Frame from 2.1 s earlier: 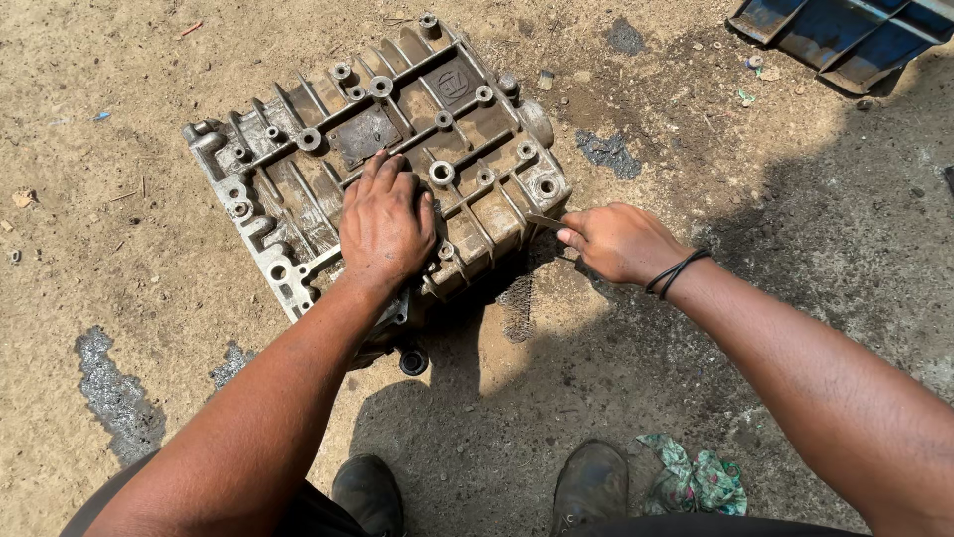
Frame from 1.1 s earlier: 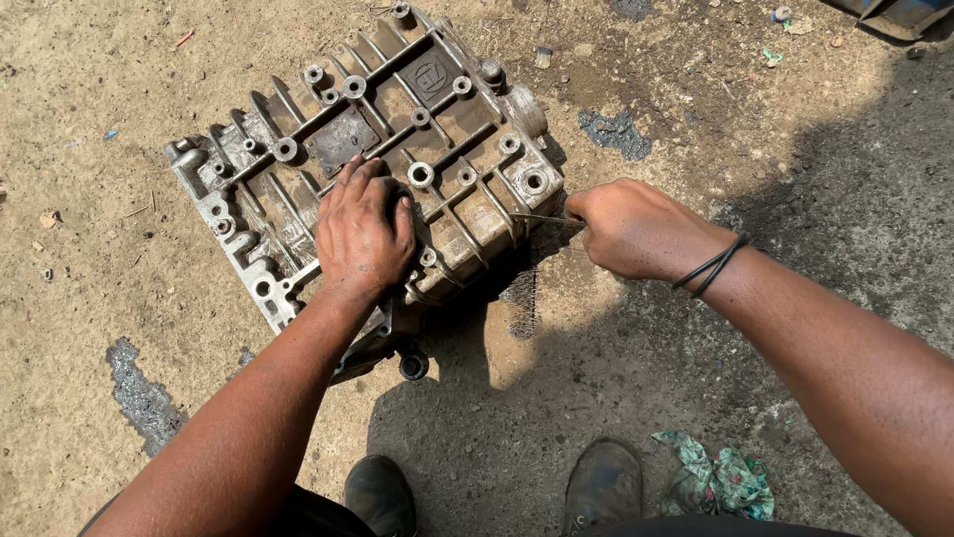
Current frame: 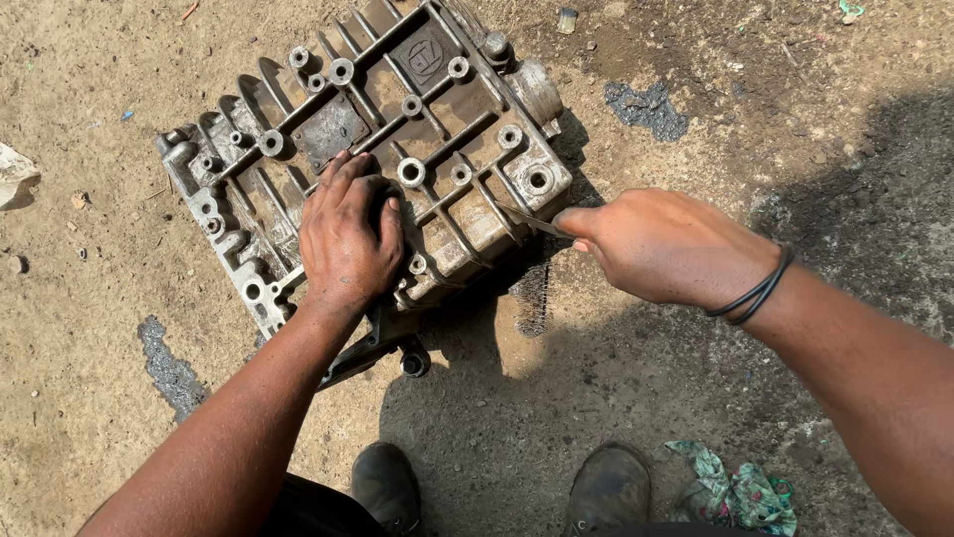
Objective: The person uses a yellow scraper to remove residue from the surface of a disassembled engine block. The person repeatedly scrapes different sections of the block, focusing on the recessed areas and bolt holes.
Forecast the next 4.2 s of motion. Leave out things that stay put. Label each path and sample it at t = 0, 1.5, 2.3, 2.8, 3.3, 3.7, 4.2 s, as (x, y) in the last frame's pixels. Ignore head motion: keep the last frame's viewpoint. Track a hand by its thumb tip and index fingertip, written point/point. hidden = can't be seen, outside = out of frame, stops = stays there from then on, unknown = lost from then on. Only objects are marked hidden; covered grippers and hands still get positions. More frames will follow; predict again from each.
yellow metal scraper blade: (555, 230) (545, 202) (559, 321) (600, 362) (575, 372) (564, 360) (566, 358)
left hand: (388, 203)/(381, 190) (393, 193)/(385, 179) (411, 206)/(395, 184) (550, 302)/(545, 233) (556, 295)/(533, 226) (554, 291)/(535, 220) (551, 300)/(544, 238)
right hand: (596, 233)/(565, 233) (585, 219)/(578, 205) (528, 277)/(539, 298) (568, 281)/(569, 265) (537, 280)/(544, 266) (553, 259)/(548, 259) (563, 254)/(551, 262)

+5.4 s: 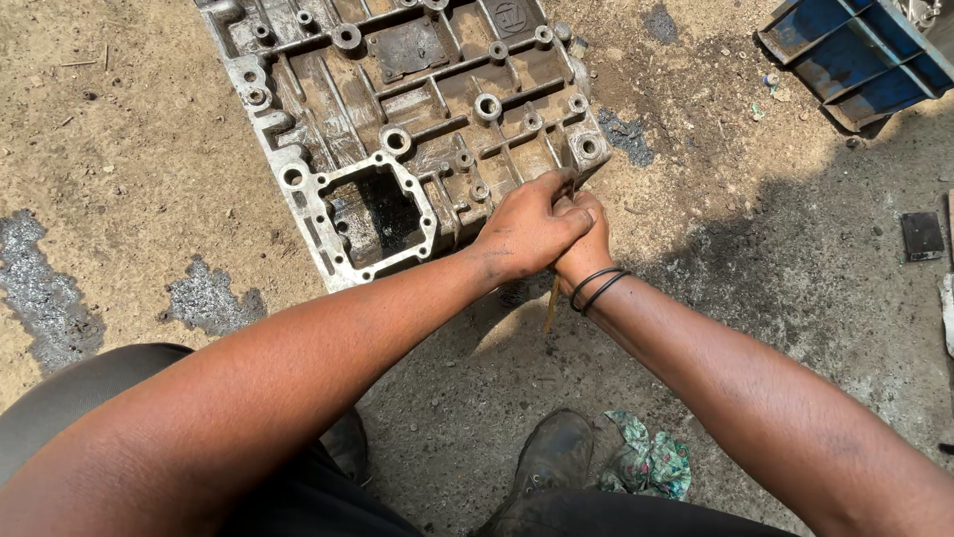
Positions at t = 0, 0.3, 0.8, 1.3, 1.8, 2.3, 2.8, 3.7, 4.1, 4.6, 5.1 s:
yellow metal scraper blade: (558, 276) (545, 296) (542, 305) (543, 303) (542, 297) (542, 297) (555, 307) (549, 279) (553, 276) (560, 256) (554, 250)
left hand: (588, 220)/(565, 175) (584, 232)/(561, 202) (574, 243)/(553, 186) (581, 237)/(560, 177) (579, 234)/(556, 185) (574, 233)/(558, 202) (586, 243)/(561, 203) (596, 224)/(562, 207) (599, 207)/(564, 202) (574, 196)/(564, 203) (571, 192)/(551, 204)
right hand: (566, 199)/(555, 206) (547, 222)/(541, 220) (522, 247)/(540, 231) (524, 231)/(541, 221) (521, 235)/(535, 224) (522, 236)/(532, 228) (530, 242)/(541, 231) (549, 214)/(544, 219) (552, 204)/(546, 213) (578, 218)/(553, 245) (567, 209)/(550, 237)

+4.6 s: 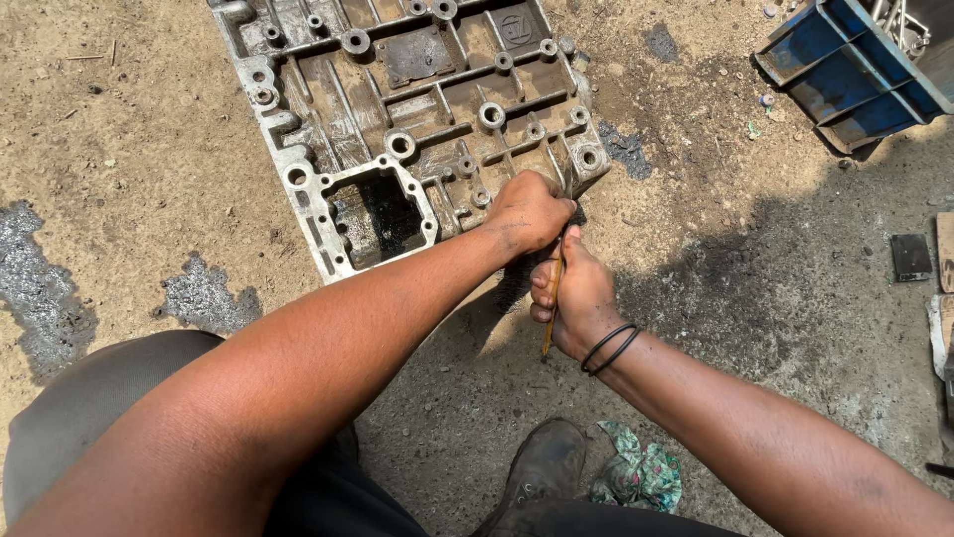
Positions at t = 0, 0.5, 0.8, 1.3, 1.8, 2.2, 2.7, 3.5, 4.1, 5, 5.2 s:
yellow metal scraper blade: (558, 268) (551, 262) (548, 252) (541, 256) (542, 250) (566, 238) (706, 148) (651, 173) (638, 193) (661, 123) (630, 118)
left hand: (572, 211)/(561, 218) (569, 206)/(549, 218) (567, 200)/(548, 217) (554, 200)/(541, 214) (555, 189)/(535, 198) (564, 178)/(555, 196) (512, 187)/(497, 141) (504, 185)/(494, 139) (503, 186)/(490, 142) (497, 188)/(488, 141) (495, 188)/(490, 141)
right hand: (575, 232)/(551, 258) (566, 223)/(548, 249) (562, 215)/(544, 242) (555, 221)/(538, 250) (569, 220)/(550, 247) (562, 196)/(568, 170) (597, 156)/(606, 157) (580, 147)/(582, 140) (573, 161)/(582, 161) (570, 147)/(580, 144) (562, 150)/(574, 148)

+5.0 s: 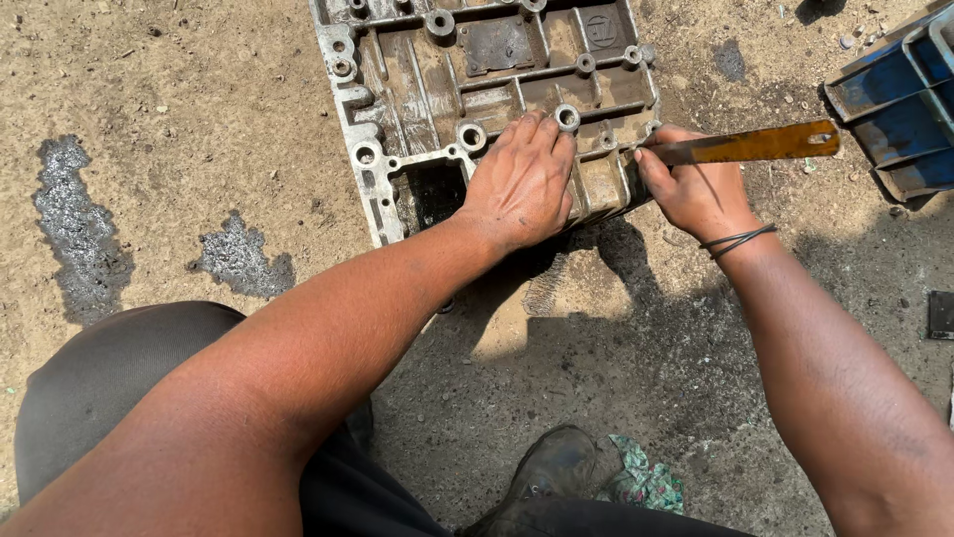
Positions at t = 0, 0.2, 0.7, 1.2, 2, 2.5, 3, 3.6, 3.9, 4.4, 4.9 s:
yellow metal scraper blade: (741, 146) (709, 136) (683, 116) (684, 118) (699, 151) (694, 167) (700, 154) (708, 177) (723, 137) (722, 131) (685, 148)
right hand: (638, 157)/(648, 155) (630, 158)/(641, 157) (627, 155)/(631, 157) (626, 162)/(631, 165) (629, 187)/(634, 194) (638, 182)/(645, 195) (631, 176)/(637, 186) (631, 186)/(636, 191) (627, 181)/(635, 183) (627, 185)/(634, 180) (629, 173)/(636, 182)

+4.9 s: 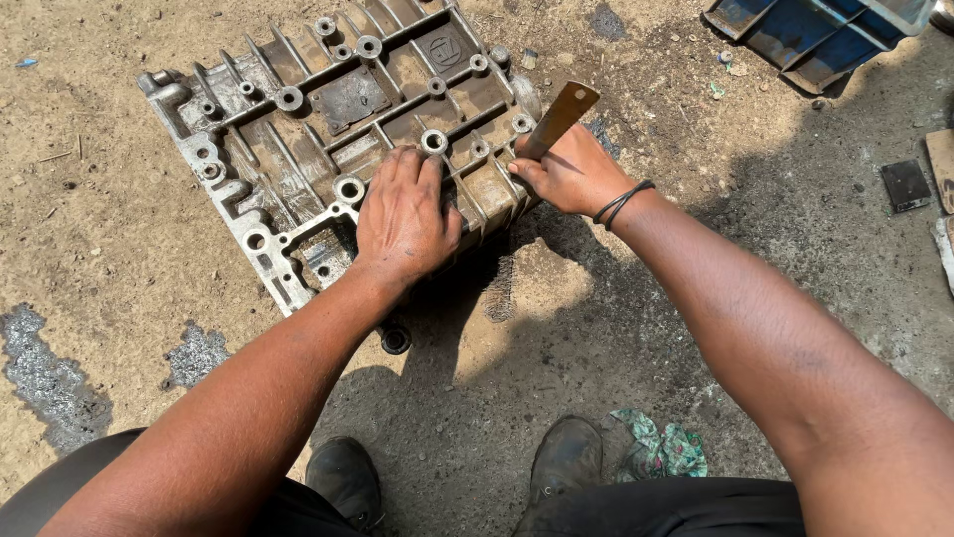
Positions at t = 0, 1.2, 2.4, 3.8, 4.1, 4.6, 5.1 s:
yellow metal scraper blade: (556, 122) (620, 240) (601, 68) (598, 59) (599, 68) (576, 73) (577, 106)
right hand: (513, 163)/(528, 167) (533, 198)/(545, 210) (517, 143)/(540, 163) (519, 146)/(553, 161) (514, 149)/(534, 158) (508, 152)/(542, 174) (506, 153)/(545, 187)

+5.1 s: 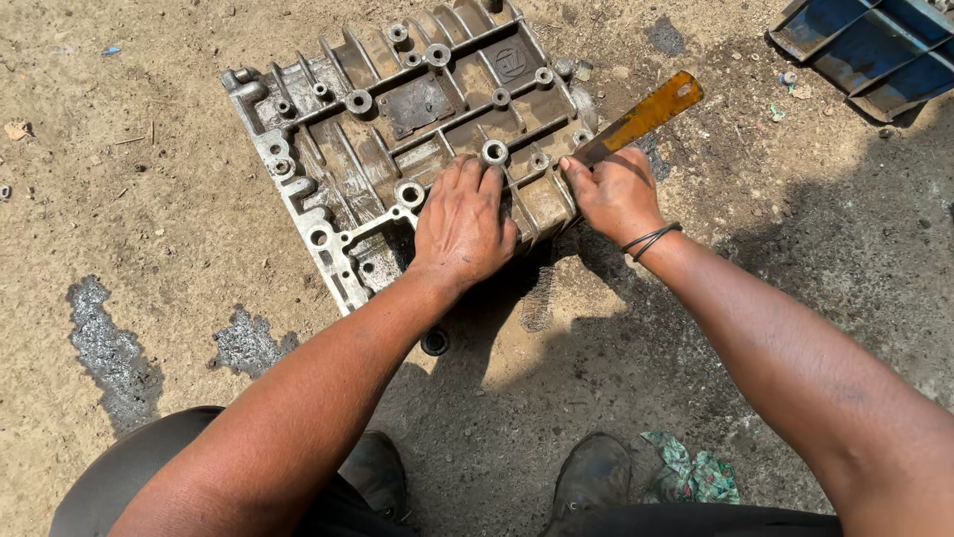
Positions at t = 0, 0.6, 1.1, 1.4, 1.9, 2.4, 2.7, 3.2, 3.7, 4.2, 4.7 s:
yellow metal scraper blade: (637, 122) (612, 86) (618, 106) (608, 79) (566, 138) (665, 54) (545, 191) (652, 67) (667, 43) (711, 46) (705, 45)
left hand: (502, 220)/(487, 165) (502, 223)/(486, 165) (500, 223)/(484, 163) (500, 222)/(487, 165) (496, 217)/(485, 169) (503, 215)/(487, 168) (506, 215)/(485, 165) (501, 211)/(484, 170) (516, 191)/(499, 140) (691, 91)/(682, 74) (679, 90)/(675, 88)
right hand: (559, 164)/(594, 200) (552, 166)/(565, 181) (564, 167)/(569, 164) (565, 171)/(581, 180) (569, 161)/(580, 168) (580, 159)/(593, 162) (559, 169)/(571, 170) (577, 142)/(601, 168) (581, 139)/(599, 154) (597, 161)/(606, 153) (581, 154)/(594, 165)

